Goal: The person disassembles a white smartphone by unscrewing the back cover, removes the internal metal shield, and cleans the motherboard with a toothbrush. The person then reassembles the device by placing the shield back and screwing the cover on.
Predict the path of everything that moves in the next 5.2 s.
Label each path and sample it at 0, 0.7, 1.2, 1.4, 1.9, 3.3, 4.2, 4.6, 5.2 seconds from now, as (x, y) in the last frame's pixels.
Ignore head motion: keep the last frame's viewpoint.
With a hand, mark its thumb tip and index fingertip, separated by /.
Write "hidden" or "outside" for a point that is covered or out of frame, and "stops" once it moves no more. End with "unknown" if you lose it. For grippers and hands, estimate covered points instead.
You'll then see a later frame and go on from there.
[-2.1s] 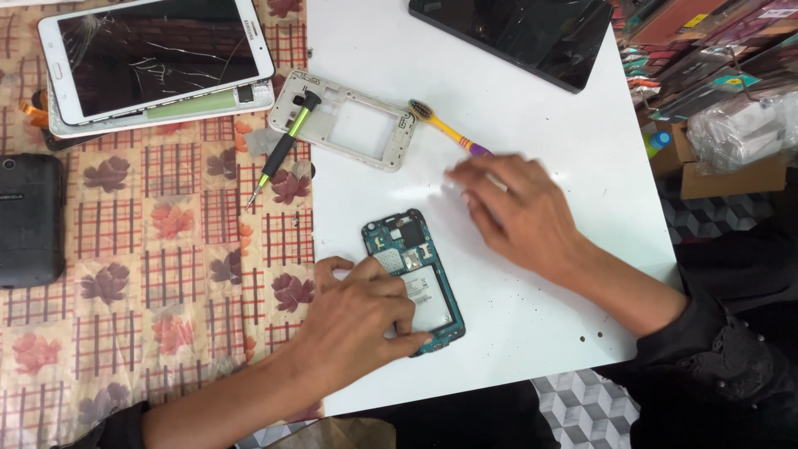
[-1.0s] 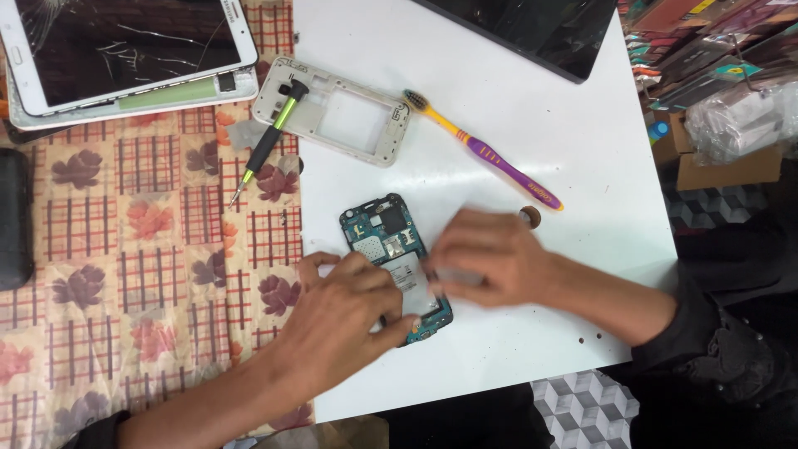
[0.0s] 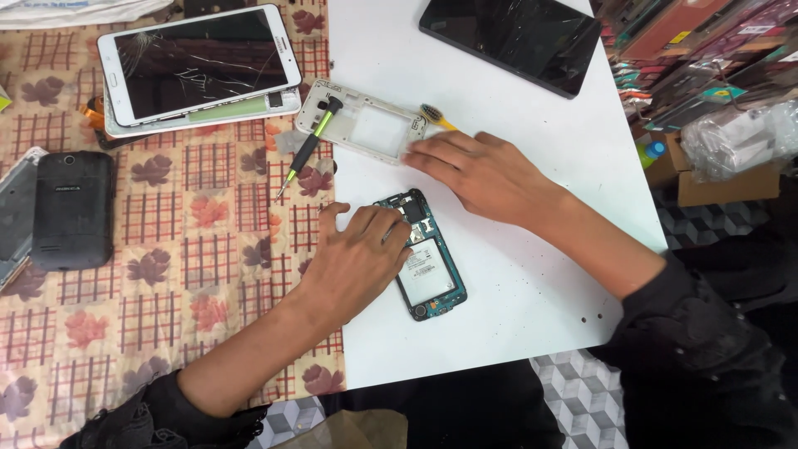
green and black screwdriver: (309, 145) (332, 138) (298, 129) (297, 132) (303, 133) (376, 206) (369, 210) (376, 236) (368, 238)
white phone back frame: (362, 123) (374, 142) (391, 149) (398, 225) (416, 241) (409, 248) (416, 260) (429, 288) (428, 286)
opened smartphone with blue motherboard: (420, 254) (420, 256) (420, 256) (420, 256) (420, 256) (412, 259) (419, 272) (431, 299) (428, 298)
left hand: (404, 251)/(399, 234) (342, 194)/(343, 179) (290, 163)/(290, 143) (297, 166)/(284, 141) (300, 158)/(297, 122) (396, 233)/(378, 192) (407, 248)/(395, 226) (422, 267)/(407, 252) (401, 237)/(397, 255)
right hand: (446, 180)/(412, 160) (436, 174)/(395, 177) (428, 228)/(398, 210) (425, 281)/(400, 271) (436, 323)/(410, 304) (424, 333)/(405, 315) (451, 272)/(455, 221) (446, 266)/(432, 268) (445, 267)/(429, 264)

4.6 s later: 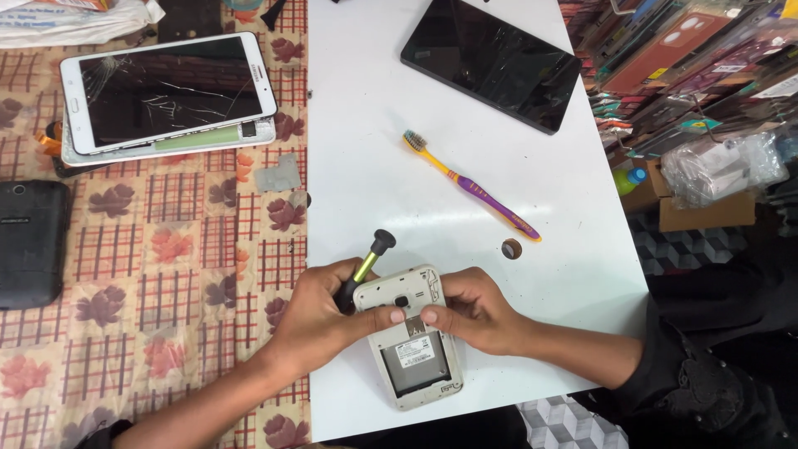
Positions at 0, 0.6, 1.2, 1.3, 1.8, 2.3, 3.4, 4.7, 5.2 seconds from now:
green and black screwdriver: (355, 279) (347, 281) (348, 276) (340, 271) (348, 276) (348, 275) (327, 244) (492, 246) (469, 237)
white phone back frame: (409, 337) (408, 335) (408, 296) (405, 290) (424, 242) (424, 226) (411, 282) (404, 277) (404, 277)
opened smartphone with blue motherboard: (411, 347) (409, 345) (407, 307) (403, 303) (420, 256) (420, 240) (412, 290) (405, 283) (405, 283)
left hand: (400, 317)/(386, 300) (379, 285)/(376, 302) (383, 293)/(365, 301) (378, 286)/(357, 299) (394, 307)/(383, 284) (396, 303)/(373, 302) (341, 244)/(343, 231) (283, 251)/(291, 242) (277, 264)/(280, 248)
right hand: (426, 314)/(413, 314) (425, 315)/(409, 310) (432, 290)/(411, 277) (427, 302)/(405, 285) (425, 303)/(414, 280) (434, 286)/(424, 249) (420, 267)/(417, 249) (500, 241)/(519, 220) (469, 250)/(485, 199)

